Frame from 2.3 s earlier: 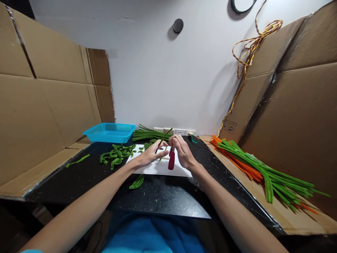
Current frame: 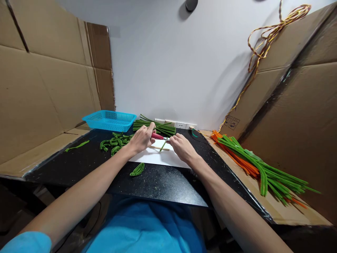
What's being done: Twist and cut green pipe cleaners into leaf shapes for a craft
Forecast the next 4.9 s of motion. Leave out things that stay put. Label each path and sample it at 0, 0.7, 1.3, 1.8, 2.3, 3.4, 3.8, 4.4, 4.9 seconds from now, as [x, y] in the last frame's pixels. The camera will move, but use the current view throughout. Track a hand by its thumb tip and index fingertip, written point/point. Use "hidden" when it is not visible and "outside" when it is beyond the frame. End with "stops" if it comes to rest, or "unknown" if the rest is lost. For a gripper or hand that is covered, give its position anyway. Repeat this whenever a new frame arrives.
red-handled cutting pliers: [161, 138] [159, 138] [162, 136] [163, 137] [167, 137] [167, 138] [167, 135] [169, 136] [168, 137]
green pipe cleaner piece: [153, 129] [147, 118] [146, 117] [150, 121] [149, 121] [154, 120] [150, 123] [155, 124] [153, 123]
left hand: [152, 139]/[155, 134] [153, 133]/[148, 128] [159, 125]/[148, 128] [166, 132]/[152, 131] [166, 131]/[153, 132] [162, 126]/[156, 133] [158, 125]/[153, 133] [166, 133]/[153, 136] [165, 130]/[155, 135]
right hand: [167, 142]/[170, 145] [163, 144]/[169, 146] [171, 128]/[176, 142] [170, 128]/[178, 141] [177, 127]/[180, 142] [167, 132]/[173, 141] [167, 137]/[166, 136] [169, 134]/[168, 137] [164, 137]/[162, 140]

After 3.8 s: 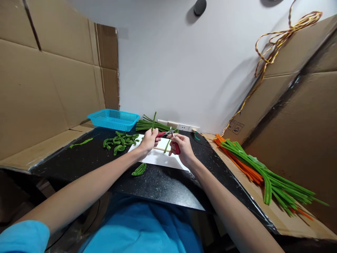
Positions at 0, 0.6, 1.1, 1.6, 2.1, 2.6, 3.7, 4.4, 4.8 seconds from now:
red-handled cutting pliers: [170, 136] [172, 138] [171, 139] [170, 139] [174, 134] stops
green pipe cleaner piece: [153, 124] [159, 125] [156, 124] [160, 126] [160, 126] [160, 125] [162, 126] [164, 129] [164, 130]
left hand: [161, 126]/[156, 134] [169, 134]/[156, 137] [168, 132]/[158, 136] [167, 130]/[164, 138] [171, 137]/[164, 139] [171, 136]/[161, 138] [172, 138]/[163, 139] [174, 138]/[168, 139] [175, 139]/[166, 143]
right hand: [170, 139]/[169, 138] [173, 136]/[171, 139] [168, 139]/[165, 141] [171, 133]/[169, 139] [174, 132]/[173, 135] [177, 129]/[175, 134] [173, 132]/[174, 135] [175, 131]/[172, 128] [174, 134]/[171, 128]

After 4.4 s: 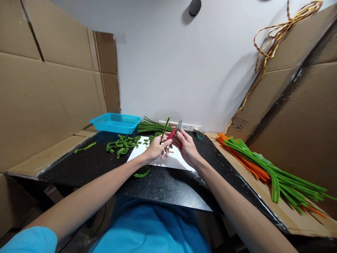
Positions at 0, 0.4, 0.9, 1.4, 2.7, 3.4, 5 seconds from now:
red-handled cutting pliers: [176, 133] [177, 133] [176, 134] [174, 131] [176, 136] [183, 141] [178, 137]
green pipe cleaner piece: [165, 130] [165, 131] [164, 131] [153, 122] [166, 130] [167, 130] [166, 127]
left hand: [175, 139]/[169, 140] [176, 140]/[167, 144] [175, 140]/[162, 143] [162, 126]/[152, 134] [170, 143]/[162, 143] [177, 146]/[168, 142] [169, 138]/[164, 141]
right hand: [176, 131]/[173, 129] [175, 134]/[172, 128] [171, 137]/[167, 134] [169, 140]/[170, 140] [177, 138]/[180, 144] [170, 137]/[170, 141] [170, 143]/[168, 136]

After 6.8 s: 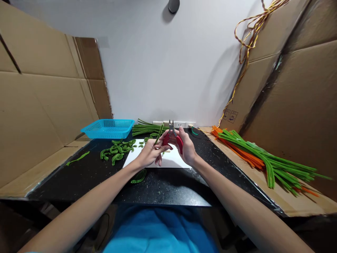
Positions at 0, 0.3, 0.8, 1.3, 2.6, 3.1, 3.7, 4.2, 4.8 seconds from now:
red-handled cutting pliers: [172, 135] [173, 135] [174, 135] [173, 137] [162, 136] [165, 136] [176, 131] [177, 130] [168, 128]
green pipe cleaner piece: [158, 135] [158, 137] [163, 138] [162, 135] [150, 126] [156, 129] [158, 131] [159, 131] [152, 127]
left hand: [173, 148]/[158, 150] [175, 149]/[155, 150] [177, 152]/[158, 152] [171, 141]/[166, 149] [160, 133]/[154, 139] [166, 149]/[159, 141] [172, 147]/[159, 141] [165, 144]/[159, 143] [166, 141]/[158, 140]
right hand: [181, 124]/[163, 131] [183, 123]/[163, 130] [183, 122]/[166, 133] [172, 127]/[169, 139] [170, 144]/[158, 146] [171, 135]/[167, 132] [180, 127]/[182, 112] [183, 124]/[185, 117] [177, 126]/[177, 120]

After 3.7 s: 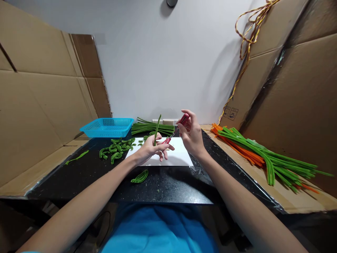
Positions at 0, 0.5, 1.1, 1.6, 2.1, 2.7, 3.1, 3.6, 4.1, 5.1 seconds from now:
red-handled cutting pliers: [175, 129] [176, 128] [167, 125] [161, 128] [158, 125] [160, 124] [169, 133] [168, 128] [165, 129] [167, 133]
green pipe cleaner piece: [157, 129] [158, 129] [151, 125] [147, 124] [147, 123] [149, 124] [158, 129] [149, 124] [154, 126] hidden
left hand: [171, 145]/[158, 139] [164, 142]/[158, 141] [165, 139]/[157, 139] [163, 135]/[150, 136] [164, 136]/[160, 137] [166, 138]/[161, 138] [171, 144]/[159, 144] [162, 131]/[159, 138] [163, 133]/[157, 141] unknown
right hand: [179, 125]/[181, 109] [182, 122]/[184, 115] [176, 124]/[176, 118] [168, 137]/[165, 124] [171, 136]/[165, 129] [171, 133]/[167, 129] [171, 133]/[172, 128] [169, 134]/[168, 123] [163, 137]/[162, 132] [167, 140]/[168, 133]

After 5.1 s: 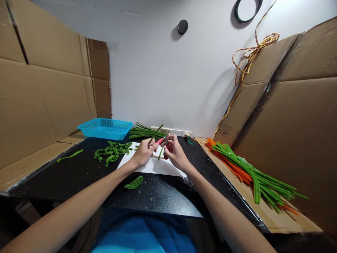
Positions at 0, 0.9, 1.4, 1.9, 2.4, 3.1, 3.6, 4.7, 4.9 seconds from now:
green pipe cleaner piece: hidden [159, 138] [160, 139] [161, 139] [157, 137] [156, 135] [158, 134] [151, 137] [151, 138]
right hand: [165, 148]/[167, 142] [166, 146]/[165, 139] [165, 145]/[165, 139] [164, 146]/[164, 140] [172, 146]/[171, 137] [183, 132]/[161, 145] [184, 131]/[164, 140] [160, 154]/[162, 144] [159, 154]/[162, 144]

